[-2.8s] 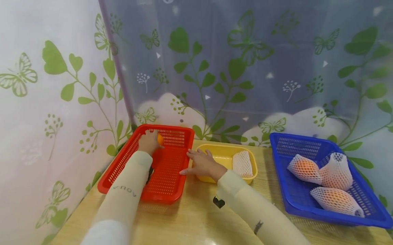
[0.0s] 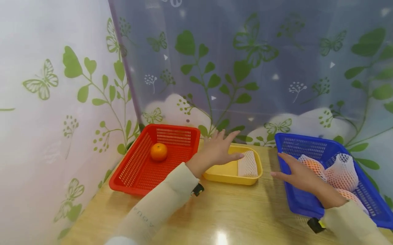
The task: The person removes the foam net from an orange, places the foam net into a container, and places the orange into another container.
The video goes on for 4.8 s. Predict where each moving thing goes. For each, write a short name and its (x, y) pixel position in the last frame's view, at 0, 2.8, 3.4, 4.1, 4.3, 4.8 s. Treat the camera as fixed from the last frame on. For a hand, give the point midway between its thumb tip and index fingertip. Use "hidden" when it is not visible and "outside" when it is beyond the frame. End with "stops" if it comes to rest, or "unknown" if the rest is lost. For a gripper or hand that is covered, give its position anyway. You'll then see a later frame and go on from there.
orange: (347, 198) (331, 190) (327, 179) (296, 170) (288, 168) (269, 171)
white foam net: (351, 200) (327, 191) (323, 178) (293, 170) (285, 169) (267, 168)
right hand: (270, 161) (322, 184) (316, 169) (293, 162) (284, 161) (268, 164)

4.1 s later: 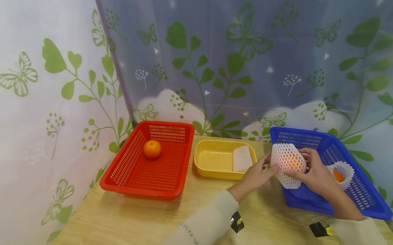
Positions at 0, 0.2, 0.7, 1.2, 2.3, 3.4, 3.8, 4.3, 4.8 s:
orange: (291, 165) (283, 163) (264, 166) (246, 177) (229, 195) stops
white foam net: (288, 165) (280, 164) (261, 164) (245, 178) (229, 197) (228, 193) stops
left hand: (271, 157) (265, 155) (251, 159) (237, 172) (227, 186) (227, 179) (226, 179) stops
right hand: (288, 157) (279, 156) (263, 159) (245, 173) (230, 181) (228, 181) (228, 180) (226, 182) (224, 182)

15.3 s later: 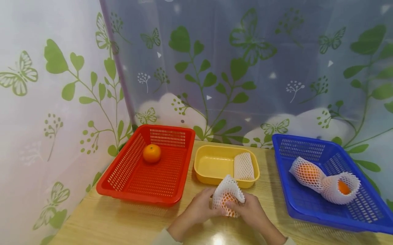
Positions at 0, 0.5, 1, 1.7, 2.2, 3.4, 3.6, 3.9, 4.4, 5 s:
white foam net: (228, 195) (229, 194) (229, 193) (228, 189) (228, 189) (229, 183) (230, 183) (229, 183) (233, 183) (234, 177)
right hand: (225, 194) (226, 194) (227, 192) (227, 192) (227, 193) (234, 184) (234, 184) (229, 188) (232, 188) (234, 179)

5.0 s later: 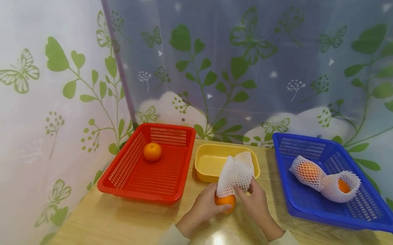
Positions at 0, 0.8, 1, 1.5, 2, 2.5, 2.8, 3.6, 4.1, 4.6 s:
white foam net: (235, 176) (238, 160) (239, 158) (234, 158) (235, 161) (234, 163) (233, 164) (235, 164) (233, 163) (232, 161)
left hand: (227, 190) (227, 194) (227, 194) (227, 193) (227, 194) (227, 194) (227, 195) (227, 195) (226, 196) (226, 199)
right hand: (234, 178) (237, 164) (239, 162) (239, 156) (238, 159) (236, 166) (235, 168) (233, 163) (231, 159) (224, 162)

